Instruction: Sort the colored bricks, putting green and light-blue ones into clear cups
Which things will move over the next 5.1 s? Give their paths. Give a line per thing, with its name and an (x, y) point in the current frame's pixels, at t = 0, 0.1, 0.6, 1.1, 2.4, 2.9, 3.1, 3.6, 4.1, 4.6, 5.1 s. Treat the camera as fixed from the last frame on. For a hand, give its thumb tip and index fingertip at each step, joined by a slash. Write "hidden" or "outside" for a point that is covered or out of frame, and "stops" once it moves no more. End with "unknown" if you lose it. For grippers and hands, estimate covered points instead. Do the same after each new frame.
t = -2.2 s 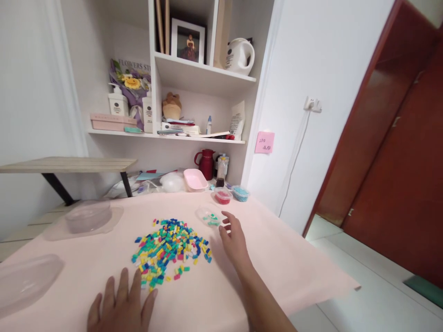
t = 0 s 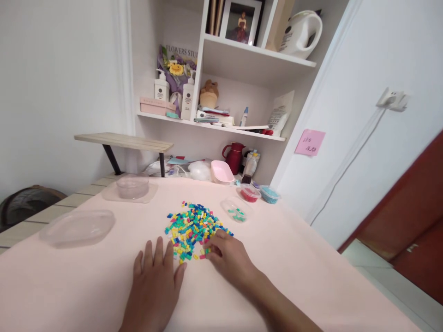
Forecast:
small green brick: hidden hidden hidden hidden hidden hidden hidden hidden (202, 252) (239, 200) hidden
right hand: (213, 255)/(206, 252) (216, 250)/(212, 248) (239, 206)/(231, 202) (231, 235)/(217, 238) (227, 220)/(225, 222) (221, 227)/(211, 226) (202, 249)/(188, 246) (205, 249)/(200, 254) (208, 253)/(204, 253) (242, 199)/(239, 197) (191, 258)/(180, 255)

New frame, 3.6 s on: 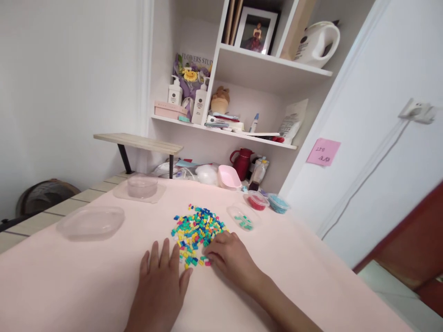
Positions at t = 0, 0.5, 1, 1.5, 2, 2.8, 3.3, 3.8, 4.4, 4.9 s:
small green brick: hidden (207, 257) (247, 207) hidden hidden hidden hidden hidden hidden hidden
small green brick: hidden hidden hidden hidden hidden (212, 268) (212, 266) (212, 262) (250, 212) (248, 217)
right hand: (211, 254)/(206, 259) (213, 259)/(209, 259) (251, 206)/(247, 204) (197, 262)/(186, 258) (216, 251)/(205, 249) (213, 261)/(208, 257) (217, 266)/(210, 265) (219, 267)/(213, 263) (251, 215)/(250, 215) (251, 217)/(246, 214)

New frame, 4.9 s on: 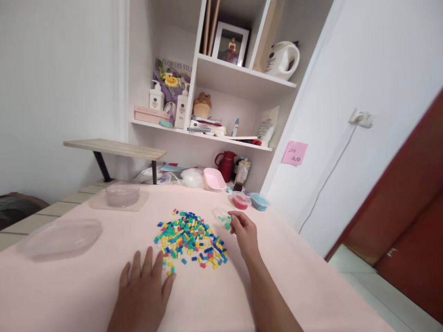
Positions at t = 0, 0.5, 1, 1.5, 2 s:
small green brick: (173, 270) (173, 270) (181, 266) (214, 237) (239, 215)
left hand: (166, 279)/(160, 257) (175, 284)/(160, 256) (174, 283)/(160, 256) (170, 283)/(160, 256) (166, 281)/(159, 256)
right hand: (231, 217)/(227, 216) (174, 280)/(171, 267) (180, 269)/(175, 267) (199, 239)/(199, 240) (242, 211)/(240, 210)

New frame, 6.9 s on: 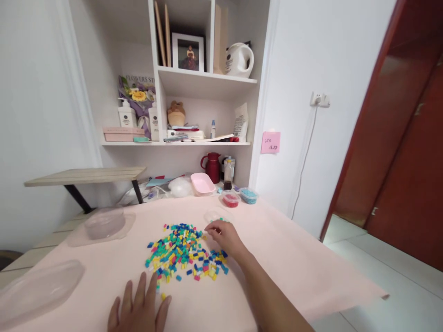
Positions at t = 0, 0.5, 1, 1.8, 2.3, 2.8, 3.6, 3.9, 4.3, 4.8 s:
small green brick: hidden hidden hidden (200, 242) (210, 221) (223, 213) hidden hidden hidden hidden
right hand: (212, 231)/(206, 231) (202, 246)/(199, 245) (205, 248)/(200, 246) (203, 243)/(199, 247) (214, 220)/(210, 225) (224, 214)/(219, 213) (208, 249)/(195, 255) (207, 250)/(194, 256) (207, 253)/(196, 262) (206, 250)/(194, 254)

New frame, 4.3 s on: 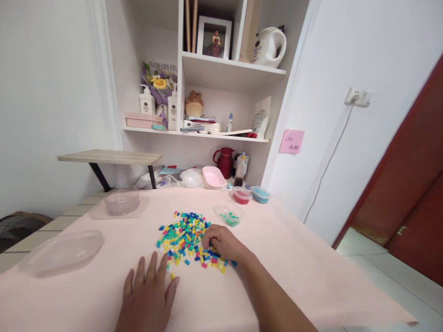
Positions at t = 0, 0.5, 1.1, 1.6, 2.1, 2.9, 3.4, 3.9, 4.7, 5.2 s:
small green brick: hidden hidden hidden hidden hidden (216, 217) (236, 209) hidden hidden hidden
right hand: (215, 242)/(204, 250) (214, 240)/(202, 242) (212, 243)/(196, 244) (213, 235)/(207, 232) (208, 239)/(205, 238) (219, 219)/(217, 219) (238, 207)/(236, 209) (215, 222)/(212, 224) (210, 239)/(203, 240) (211, 239)/(203, 240)

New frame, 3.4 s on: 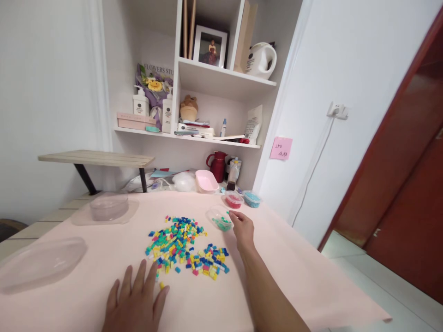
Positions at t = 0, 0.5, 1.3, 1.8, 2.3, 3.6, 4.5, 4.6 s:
right hand: (231, 212)/(229, 214) (207, 227)/(204, 229) (202, 244)/(194, 246) (203, 244)/(195, 245) (202, 245)/(191, 245) (205, 236)/(202, 236) (210, 227)/(204, 227) (202, 237)/(193, 238)

